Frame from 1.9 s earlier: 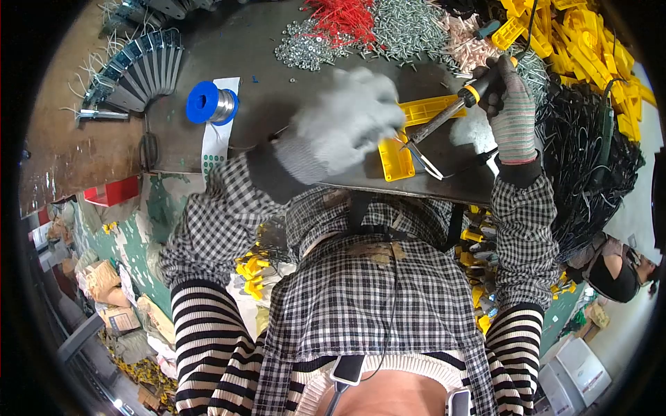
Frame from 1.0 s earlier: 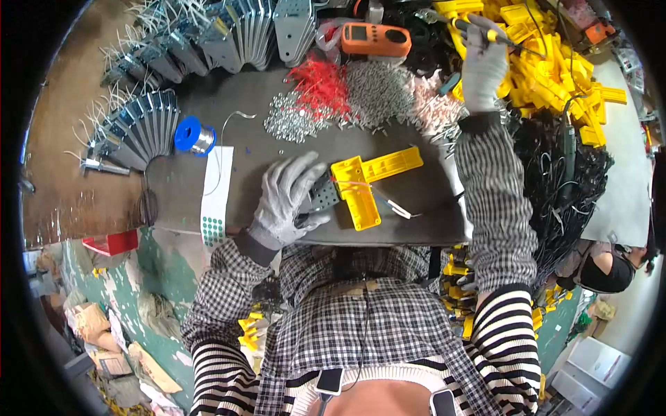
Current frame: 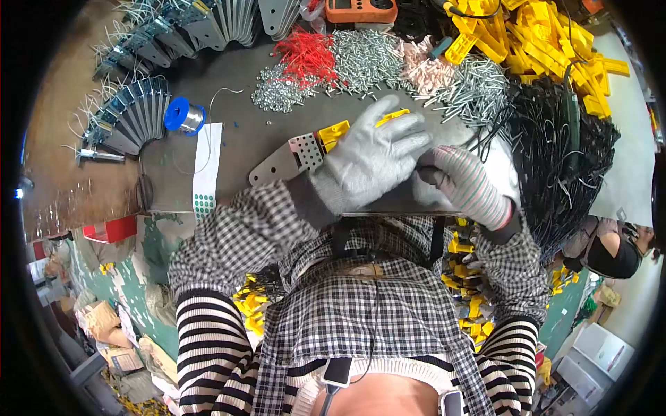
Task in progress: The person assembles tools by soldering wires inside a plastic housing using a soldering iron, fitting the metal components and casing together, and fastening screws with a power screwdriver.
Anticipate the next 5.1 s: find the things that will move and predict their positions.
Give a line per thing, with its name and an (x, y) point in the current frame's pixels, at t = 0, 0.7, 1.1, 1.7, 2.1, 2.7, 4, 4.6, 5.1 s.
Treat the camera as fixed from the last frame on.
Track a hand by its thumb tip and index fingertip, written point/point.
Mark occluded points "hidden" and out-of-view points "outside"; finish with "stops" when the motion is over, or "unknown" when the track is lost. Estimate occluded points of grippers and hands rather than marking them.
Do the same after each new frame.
yellow tool housing with metal heating plate: (333, 142) (354, 174) (354, 168) (361, 171) (357, 172) (355, 172) (362, 157) (361, 158) (360, 149)
green-handled screwdriver: (441, 48) (441, 48) (438, 54) (460, 91) (426, 121) (392, 126) (394, 67) stops
black power cord: (481, 140) (480, 147) (452, 153) (452, 153) (452, 153) (452, 153) (471, 138) (483, 128) (479, 130)
left hand: (400, 175)/(408, 154) (365, 148)/(369, 141) (350, 162)/(378, 153) (358, 153)/(369, 134) (358, 159)/(362, 133) (361, 158)/(360, 132) (361, 163)/(365, 150) (362, 163)/(358, 127) (369, 222)/(371, 175)
right hand: (428, 176)/(422, 161) (404, 172)/(396, 162) (436, 37)/(450, 32) (468, 94)/(458, 73) (469, 99)/(407, 122) (383, 117)/(388, 103) (479, 150)/(469, 131) (414, 153)/(406, 145) (388, 153)/(399, 140)

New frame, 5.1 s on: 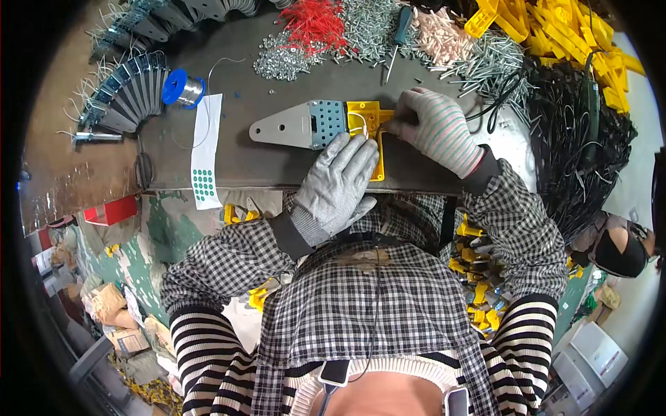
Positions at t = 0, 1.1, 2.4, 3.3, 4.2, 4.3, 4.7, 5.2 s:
yellow tool housing with metal heating plate: (360, 122) hidden (355, 130) (344, 125) (338, 126) stops
yellow plastic housing cover: hidden (545, 47) (381, 129) (377, 119) (369, 125) stops
right hand: (392, 126)/(404, 113) (531, 48)/(524, 43) (404, 94)/(400, 71) (440, 33)/(447, 33) (390, 66)/(387, 56) (390, 67)/(385, 60) (395, 165)/(390, 149) (394, 195)/(382, 178)

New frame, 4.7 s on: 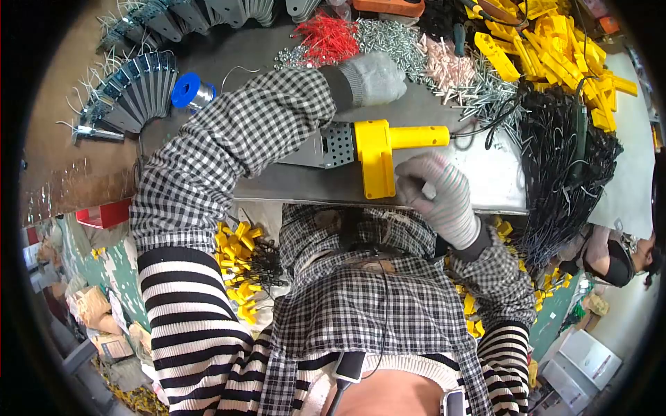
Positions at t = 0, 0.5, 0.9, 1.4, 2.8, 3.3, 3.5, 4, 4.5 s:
left hand: (389, 91)/(385, 88) (349, 175)/(367, 188) (354, 182)/(370, 192) (399, 244)/(408, 227) (350, 82)/(350, 80) (317, 86)/(318, 84) (320, 89)/(319, 88) (421, 106)/(419, 99) (433, 119)/(426, 116)
right hand: (407, 182)/(404, 167) (402, 209)/(394, 193) (403, 209)/(391, 193) (372, 120)/(370, 108) (453, 129)/(452, 118) (439, 149)/(445, 139) (436, 149)/(442, 139) (434, 146)/(437, 136) (472, 211)/(483, 183)

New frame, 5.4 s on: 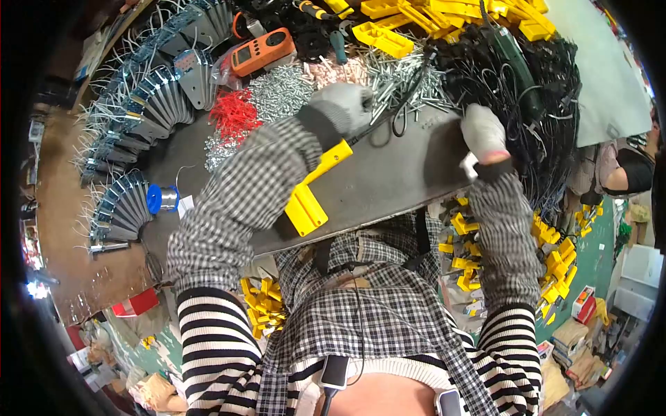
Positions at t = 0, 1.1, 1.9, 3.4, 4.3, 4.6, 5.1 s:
yellow tool housing with metal heating plate: (291, 200) (277, 201) (303, 202) (293, 195) (286, 190) stops
yellow plastic housing cover: (307, 191) (297, 188) (320, 189) (328, 193) (326, 186) stops
dark green power screwdriver: (517, 68) (517, 68) (580, 49) (388, 118) (306, 254) (298, 237) (275, 261)
left hand: (364, 115)/(361, 111) (306, 155)/(314, 145) (332, 176)/(329, 146) (345, 178)/(335, 163) (327, 172)/(321, 151) stops
right hand: (466, 120)/(471, 124) (317, 180)/(317, 177) (551, 41)/(559, 19) (332, 135)/(332, 94) (287, 278)/(293, 253) (279, 263)/(285, 236) (274, 287)/(259, 259)

